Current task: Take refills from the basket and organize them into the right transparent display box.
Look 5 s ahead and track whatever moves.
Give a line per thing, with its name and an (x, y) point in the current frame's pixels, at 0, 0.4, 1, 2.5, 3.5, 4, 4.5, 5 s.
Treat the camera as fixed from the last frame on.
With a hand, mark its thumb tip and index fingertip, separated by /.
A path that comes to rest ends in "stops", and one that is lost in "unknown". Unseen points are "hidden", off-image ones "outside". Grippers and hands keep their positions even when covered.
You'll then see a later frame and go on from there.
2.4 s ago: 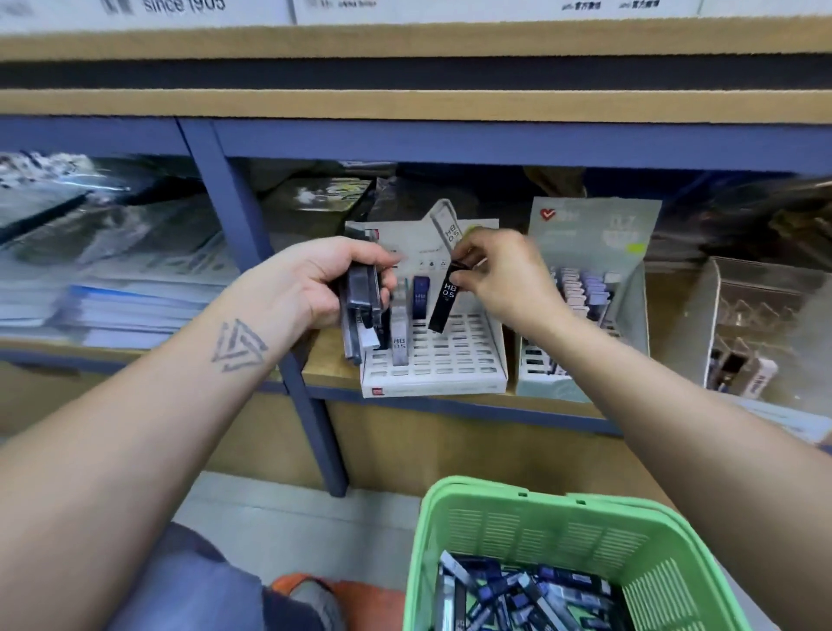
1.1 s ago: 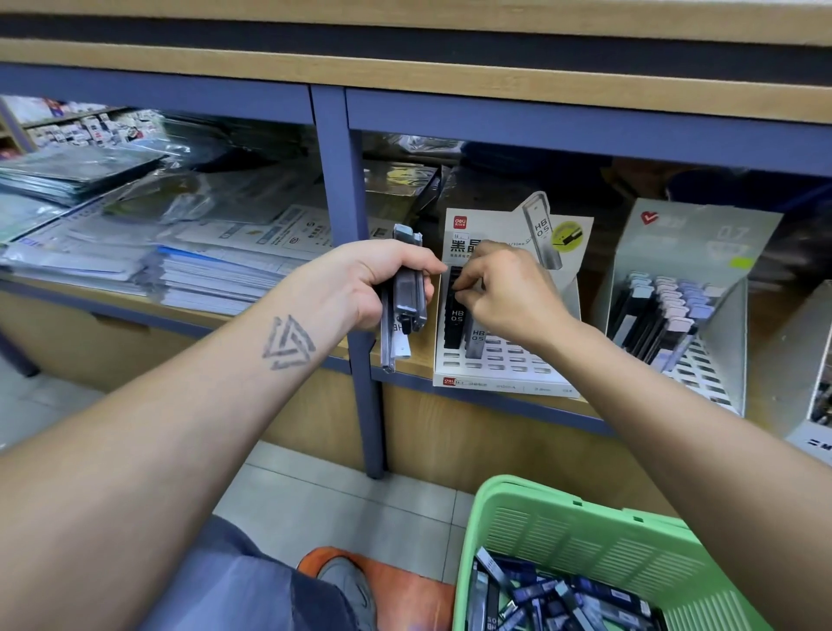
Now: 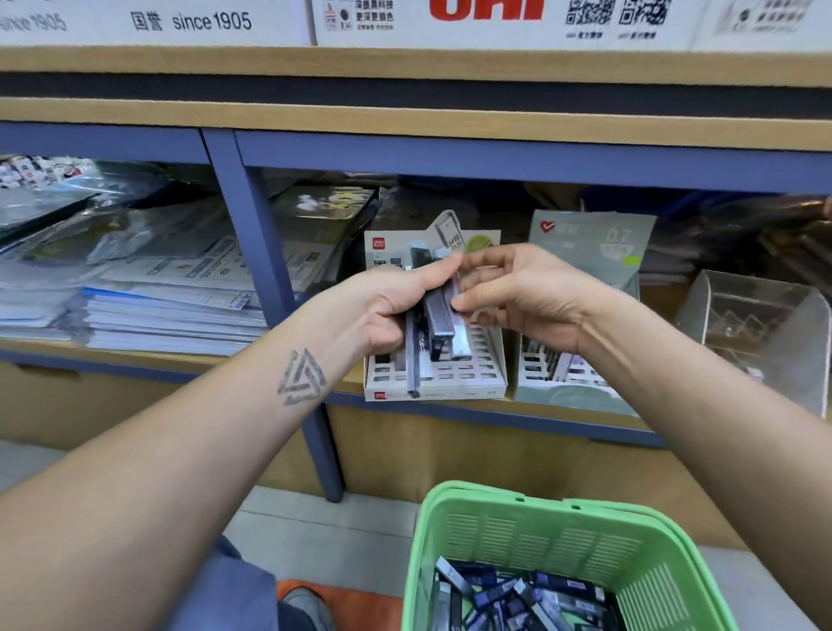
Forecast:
bunch of black and clear refill cases: (429, 316) (488, 308) (529, 290) (501, 296) (509, 336) (499, 319) (497, 316) (490, 317)
clear refill case with pale blue cap: (454, 312) (554, 289) (617, 317) (558, 327) (562, 336) stops
clear refill case with pale blue cap: hidden hidden hidden hidden (558, 314) (578, 298) (570, 301) (570, 308)
left hand: (466, 262)/(473, 284) (548, 281)/(542, 298) (581, 273)/(572, 276) (548, 279)/(536, 284) (595, 315)/(577, 307) (571, 290)/(565, 299) (561, 294)/(570, 301) (547, 307)/(543, 307)
right hand: (456, 309)/(450, 270) (561, 281)/(558, 238) (642, 286)/(635, 278) (552, 298)/(556, 296) (552, 263)/(568, 264) (583, 269)/(590, 250) (579, 277)/(580, 253) (567, 273)/(569, 263)

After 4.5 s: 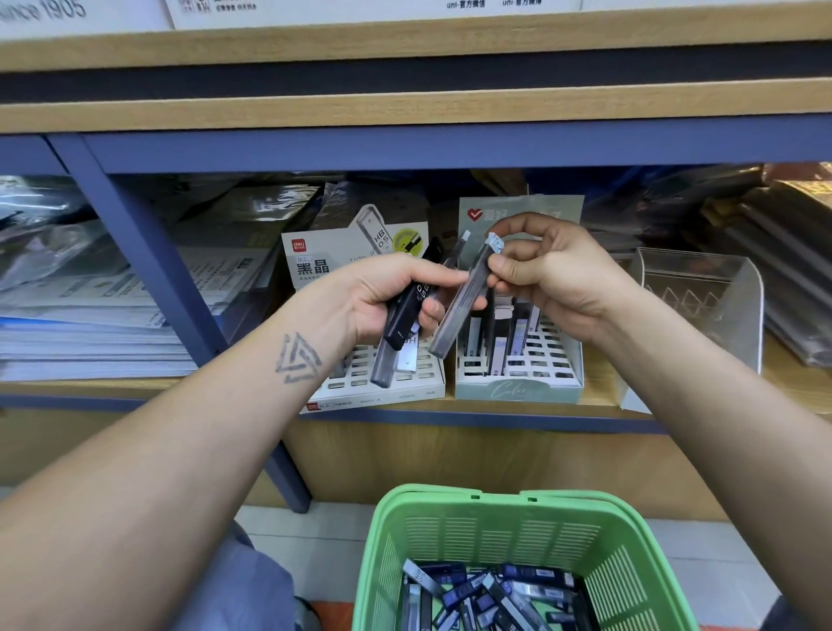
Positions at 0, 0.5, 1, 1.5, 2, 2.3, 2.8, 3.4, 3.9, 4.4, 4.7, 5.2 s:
bunch of black and clear refill cases: (406, 316) (403, 317) (399, 309) (400, 312) (403, 312) (406, 327) (405, 333) (392, 313) stops
clear refill case with pale blue cap: (465, 297) (466, 304) (472, 325) (473, 331) (474, 335) (473, 340) (473, 340) hidden hidden hidden hidden hidden
clear refill case with pale blue cap: hidden hidden hidden hidden hidden (449, 281) (469, 295) (478, 319) (478, 322) (473, 337) stops
left hand: (467, 288)/(481, 294) (461, 302)/(457, 302) (454, 290)/(443, 293) (456, 290)/(444, 292) (461, 292)/(446, 296) (478, 302)/(464, 300) (463, 294)/(474, 317) (450, 276)/(428, 284) (438, 287)/(429, 288) stops
right hand: (488, 268)/(487, 242) (475, 265)/(476, 254) (471, 293)/(465, 284) (473, 294)/(465, 289) (479, 292)/(470, 296) (471, 252)/(475, 244) (502, 265)/(493, 246) (480, 272)/(474, 263) (479, 280)/(474, 274) (469, 305)/(464, 297) (470, 311)/(477, 308) (484, 285)/(479, 289)

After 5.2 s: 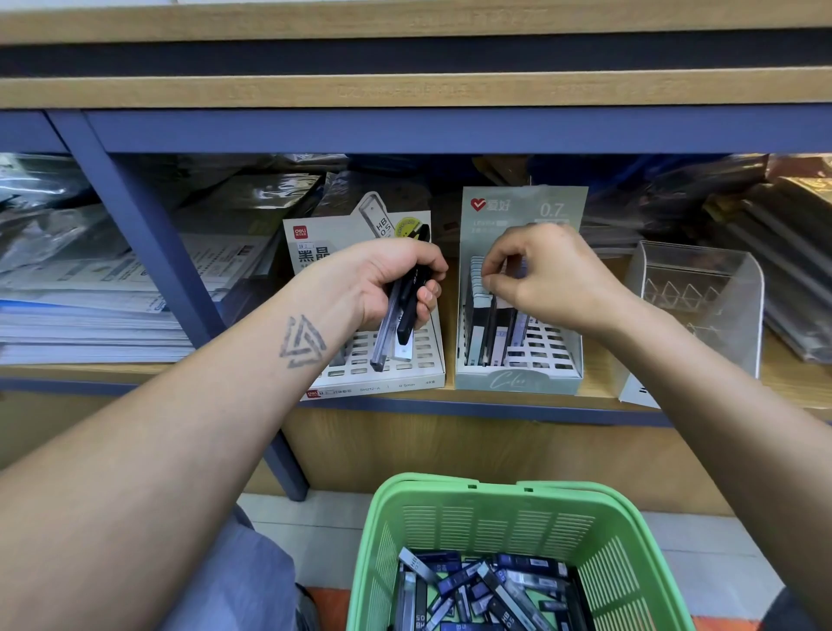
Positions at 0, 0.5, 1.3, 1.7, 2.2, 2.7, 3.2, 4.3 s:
bunch of black and clear refill cases: (400, 302) (425, 304) (386, 296) (266, 302) (230, 313) (224, 311) (222, 317) (179, 349)
black HB refill case: hidden (455, 304) (436, 289) (329, 320) (301, 328) (299, 333) (300, 335) (278, 345)
black HB refill case: hidden (434, 274) (394, 264) (283, 272) (254, 287) (247, 284) (248, 291) (308, 305)
clear refill case with pale green cap: hidden (411, 321) (380, 309) (259, 312) (221, 325) (215, 319) (215, 330) (176, 351)
left hand: (445, 276)/(438, 276) (465, 267)/(483, 274) (414, 255)/(426, 260) (303, 259)/(302, 260) (257, 276)/(267, 282) (250, 271)/(261, 274) (252, 282)/(264, 293) (266, 276)/(252, 291)
right hand: (488, 274)/(483, 278) (465, 259)/(471, 240) (438, 272)/(447, 244) (333, 290)/(333, 274) (302, 323)/(293, 309) (295, 319)/(293, 313) (323, 316)/(297, 314) (262, 291)/(276, 270)

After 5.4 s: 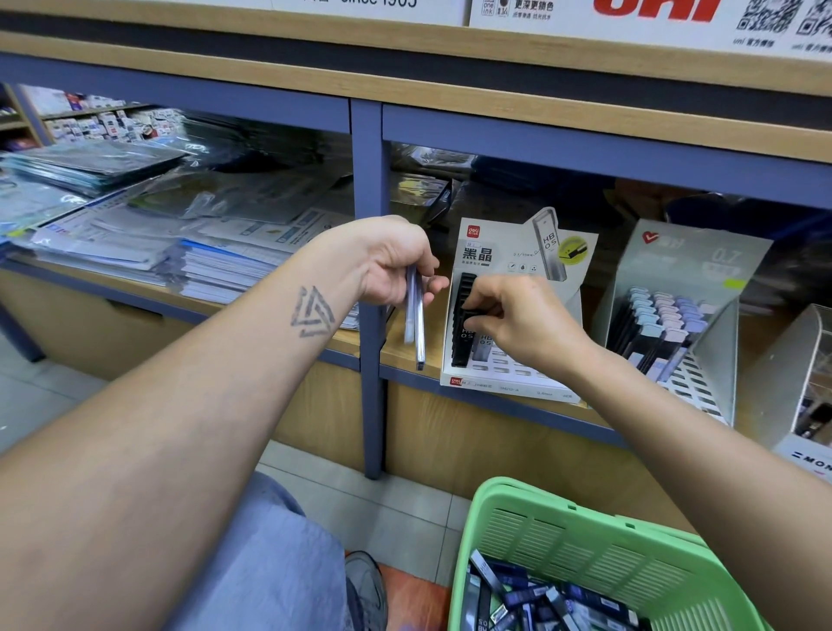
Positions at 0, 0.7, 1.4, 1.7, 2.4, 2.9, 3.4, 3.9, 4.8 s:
bunch of black and clear refill cases: (415, 312) (421, 317) (480, 293) hidden hidden hidden hidden hidden hidden
white HB refill case: hidden hidden (471, 293) (476, 292) (525, 283) (523, 280) (513, 315) (490, 337) (480, 337)
clear refill case with pale green cap: (419, 319) (425, 324) (485, 296) (542, 280) (586, 303) (603, 284) (575, 257) (507, 311) (617, 306)
left hand: (425, 277)/(437, 269) (427, 283)/(444, 274) (488, 259)/(514, 236) (501, 257)/(518, 238) (532, 267)/(564, 236) (491, 282)/(495, 277) (474, 302)/(477, 291) (473, 318)/(468, 305) (560, 287)/(563, 278)
right hand: (469, 324)/(465, 316) (474, 319)/(460, 321) (492, 323)/(496, 302) (541, 310)/(534, 305) (558, 295)/(545, 311) (558, 292)/(557, 280) (541, 287)/(539, 283) (505, 324)/(518, 331) (618, 282)/(601, 293)

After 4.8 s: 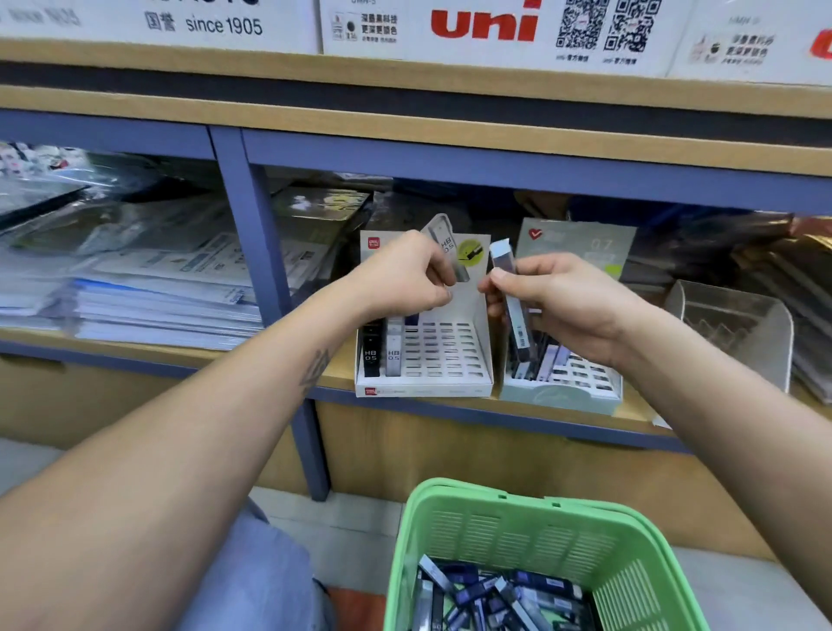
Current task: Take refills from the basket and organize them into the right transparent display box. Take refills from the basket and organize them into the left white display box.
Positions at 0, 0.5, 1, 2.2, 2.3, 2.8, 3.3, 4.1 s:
clear refill case with pale green cap: (512, 302) (602, 329) (613, 318) (604, 323) stops
left hand: (456, 289)/(460, 281) (561, 296)/(565, 281) (567, 296)/(570, 304) (567, 270)/(581, 263) (565, 270)/(580, 259) (532, 498)/(544, 495) (491, 618)/(490, 575) outside/(474, 610)
right hand: (501, 280)/(490, 292) (610, 300)/(606, 274) (629, 289)/(634, 271) (650, 310)/(628, 277) (648, 326)/(623, 301) (587, 518)/(570, 520) outside/(564, 593) outside/(547, 607)

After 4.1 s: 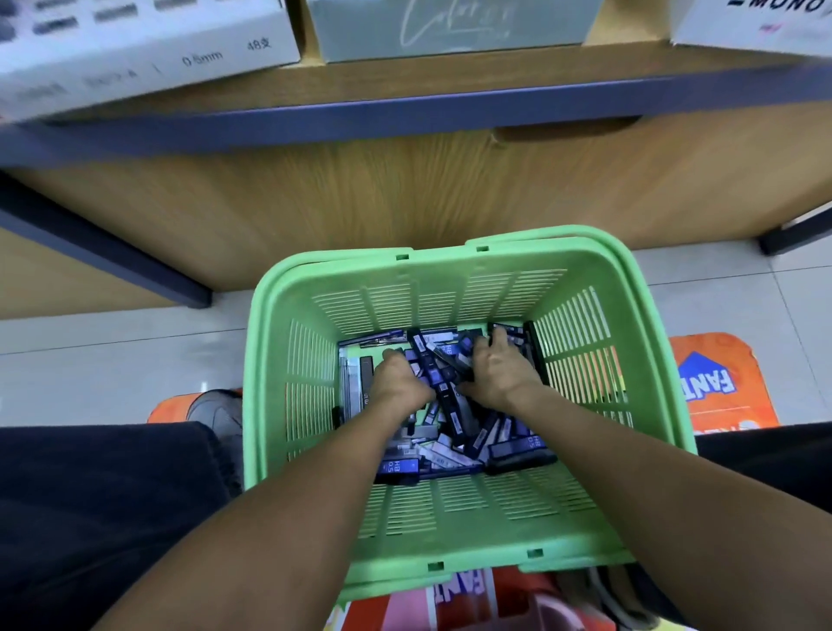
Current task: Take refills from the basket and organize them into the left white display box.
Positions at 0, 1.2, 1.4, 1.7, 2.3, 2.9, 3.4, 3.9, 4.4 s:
bunch of blue and clear refill cases: hidden (423, 385) (420, 385) (417, 384) (416, 357) (406, 364) (398, 380) (424, 382) (420, 380)
dark blue HB refill case: hidden (454, 383) (467, 373) (485, 353) (484, 376) (453, 390) (487, 361) (464, 356) (470, 359)
left hand: (430, 397)/(401, 370) (465, 379)/(436, 383) (449, 399)/(433, 392) (441, 397)/(439, 391) (448, 375)/(440, 363) (443, 368)/(438, 365) (432, 394)/(429, 387) (476, 366)/(463, 378) (465, 376)/(451, 375)
right hand: (460, 385)/(480, 346) (458, 401)/(447, 384) (474, 391)/(464, 375) (480, 372)/(479, 358) (458, 436)/(459, 407) (434, 453)/(447, 424) (469, 398)/(487, 386) (445, 407)/(450, 378) (452, 387)/(453, 380)

